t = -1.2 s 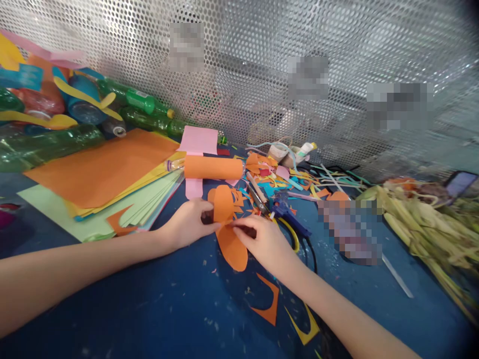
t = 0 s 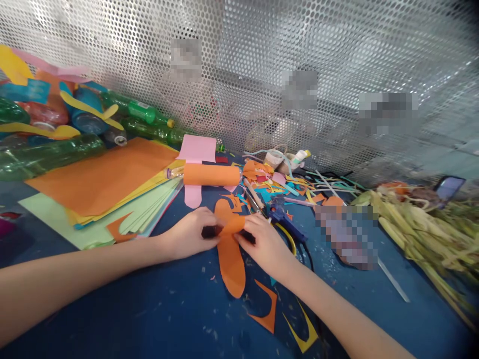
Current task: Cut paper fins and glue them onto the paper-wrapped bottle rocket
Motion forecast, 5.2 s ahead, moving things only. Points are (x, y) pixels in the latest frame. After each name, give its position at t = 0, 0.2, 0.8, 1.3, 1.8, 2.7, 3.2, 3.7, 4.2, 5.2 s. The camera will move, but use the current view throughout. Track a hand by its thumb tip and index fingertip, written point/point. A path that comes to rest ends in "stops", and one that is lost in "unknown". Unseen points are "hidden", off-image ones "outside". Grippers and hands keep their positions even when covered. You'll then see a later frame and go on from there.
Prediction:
orange paper fin assembly: (230, 239) (230, 240) (229, 243) (229, 244) (231, 233) (236, 237) (227, 220) (224, 227) (226, 231) (223, 215)
blue hot glue gun: (282, 216) (282, 216) (282, 216) (282, 216) (282, 216) (282, 216) (282, 216) (282, 216) (286, 218) (294, 198)
left hand: (220, 236)/(227, 234) (217, 236)/(228, 228) (216, 237)/(223, 240) (217, 237)/(220, 236) (225, 231)/(224, 208) (217, 237)/(221, 224) (221, 223)/(223, 210) (224, 222)/(221, 204) (225, 223)/(223, 219) (218, 217)/(215, 212)
right hand: (238, 234)/(233, 235) (238, 235)/(233, 235) (242, 239)/(233, 239) (242, 238)/(233, 238) (252, 228)/(241, 224) (253, 246)/(241, 245) (255, 221)/(252, 218) (300, 193)/(297, 183) (287, 229)/(283, 218) (286, 204)/(290, 209)

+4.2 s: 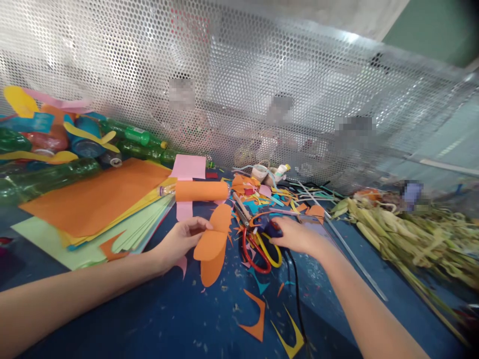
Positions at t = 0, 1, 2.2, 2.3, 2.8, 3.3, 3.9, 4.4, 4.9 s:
orange paper fin assembly: (214, 242) (212, 227) (212, 244) (212, 244) (212, 237) (214, 242) (214, 239) (214, 239) (212, 230)
blue hot glue gun: (268, 226) (271, 208) (257, 229) (250, 233) (247, 234) (240, 237) (245, 238) (250, 237) (289, 207)
left hand: (213, 234)/(211, 231) (207, 229)/(204, 225) (207, 233)/(212, 223) (207, 233)/(213, 222) (207, 234)/(212, 214) (205, 239)/(213, 219) (208, 236)/(213, 218) (208, 236)/(213, 220) (206, 232)/(206, 209)
right hand: (272, 237)/(269, 228) (268, 214)/(272, 219) (248, 236)/(261, 263) (244, 240)/(257, 265) (241, 242)/(251, 266) (233, 246)/(236, 261) (239, 247)/(244, 262) (242, 246)/(249, 261) (274, 215)/(278, 222)

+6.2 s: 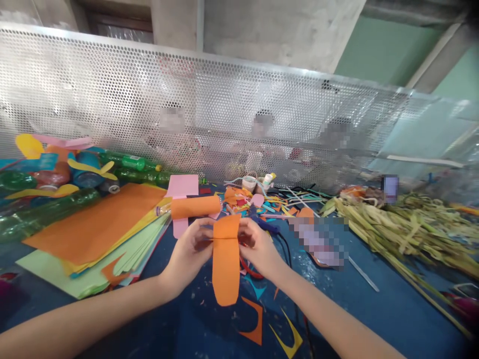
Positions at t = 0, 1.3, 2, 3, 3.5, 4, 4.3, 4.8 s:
orange paper fin assembly: (226, 249) (226, 242) (244, 217) (256, 210) (232, 238) (227, 242) (225, 242) (223, 247)
orange paper-wrapped bottle rocket: (192, 206) (192, 206) (192, 207) (199, 238) (196, 244) (200, 244) (199, 243) (190, 245)
left hand: (220, 243)/(214, 225) (219, 236)/(211, 229) (211, 218)/(211, 203) (208, 250)/(221, 227) (198, 214)/(201, 212) (217, 257)/(220, 234) (213, 256)/(222, 213) (210, 214)/(213, 220)
right hand: (230, 245)/(233, 230) (229, 240)/(231, 238) (245, 223)/(245, 220) (254, 216)/(253, 211) (233, 238)/(230, 232) (234, 239)/(230, 233) (233, 240)/(231, 238) (230, 241)/(228, 241)

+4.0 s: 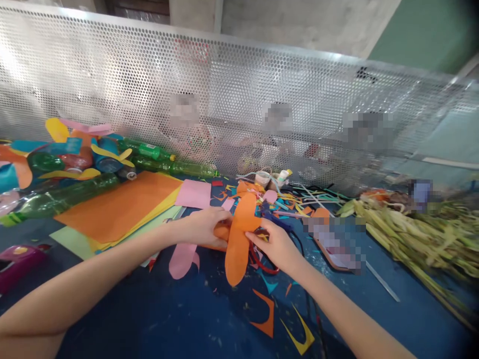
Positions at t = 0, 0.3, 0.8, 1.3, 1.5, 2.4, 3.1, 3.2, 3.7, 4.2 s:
orange paper fin assembly: (240, 235) (239, 235) (237, 240) (236, 245) (236, 245) (229, 225) (227, 212) (227, 211) (227, 211) (231, 221)
orange paper-wrapped bottle rocket: (213, 234) (213, 234) (206, 234) (206, 234) (206, 234) (206, 234) (209, 231) (209, 229) (214, 211) (214, 199)
left hand: (231, 249)/(234, 227) (227, 248)/(237, 206) (225, 206)/(228, 212) (218, 204)/(221, 208) (220, 225)/(227, 217) (229, 219)/(233, 214) (226, 207)/(227, 200) (226, 208)/(228, 202) (232, 209)/(232, 205) (235, 217)/(236, 216)
right hand: (248, 233)/(244, 227) (247, 233)/(245, 232) (244, 235)/(242, 234) (242, 240)/(241, 236) (241, 241)/(242, 237) (254, 224)/(256, 219) (240, 243)/(242, 225) (242, 237)/(245, 223) (244, 223)/(247, 218) (247, 208)/(246, 200)

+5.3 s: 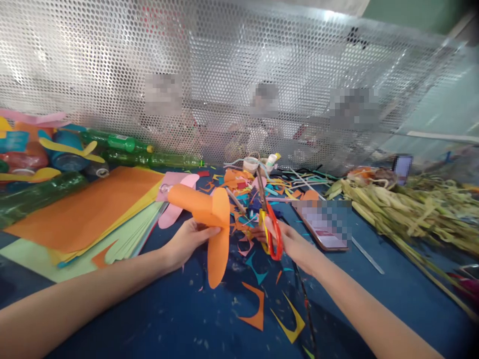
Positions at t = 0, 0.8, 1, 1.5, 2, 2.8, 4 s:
orange paper fin assembly: (218, 229) (212, 238) (211, 242) (216, 234) (214, 236) (203, 184) (208, 176)
red and yellow handled scissors: (268, 219) (254, 242) (250, 242) (256, 237) (253, 235) (251, 234) (249, 236)
left hand: (221, 228)/(223, 222) (217, 224)/(224, 232) (220, 229)/(226, 233) (221, 237)/(224, 230) (220, 233)/(223, 224) (200, 182)/(200, 179) (211, 189)/(212, 186)
right hand: (264, 218)/(254, 227) (248, 241)/(254, 244) (246, 243)/(253, 241) (252, 235)/(254, 234) (258, 237)/(267, 231) (254, 245)/(261, 237) (265, 227)/(260, 221)

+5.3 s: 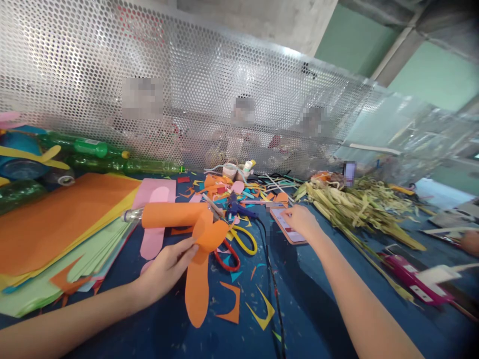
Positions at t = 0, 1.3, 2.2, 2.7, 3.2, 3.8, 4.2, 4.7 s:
orange paper fin assembly: (202, 254) (206, 264) (201, 279) stops
blue hot glue gun: (239, 208) (236, 210) (264, 193) (258, 199) (231, 210) (219, 210) stops
left hand: (198, 248)/(206, 251) (203, 263)/(208, 258) (184, 231)/(189, 219) (192, 208)/(196, 202) (192, 226)/(191, 207) stops
right hand: (285, 214)/(283, 218) (240, 218)/(239, 206) (253, 194)/(258, 202) (249, 198)/(250, 207) (220, 219)/(219, 225) (211, 218)/(214, 227) (203, 219)/(212, 230) (206, 219)/(215, 231)

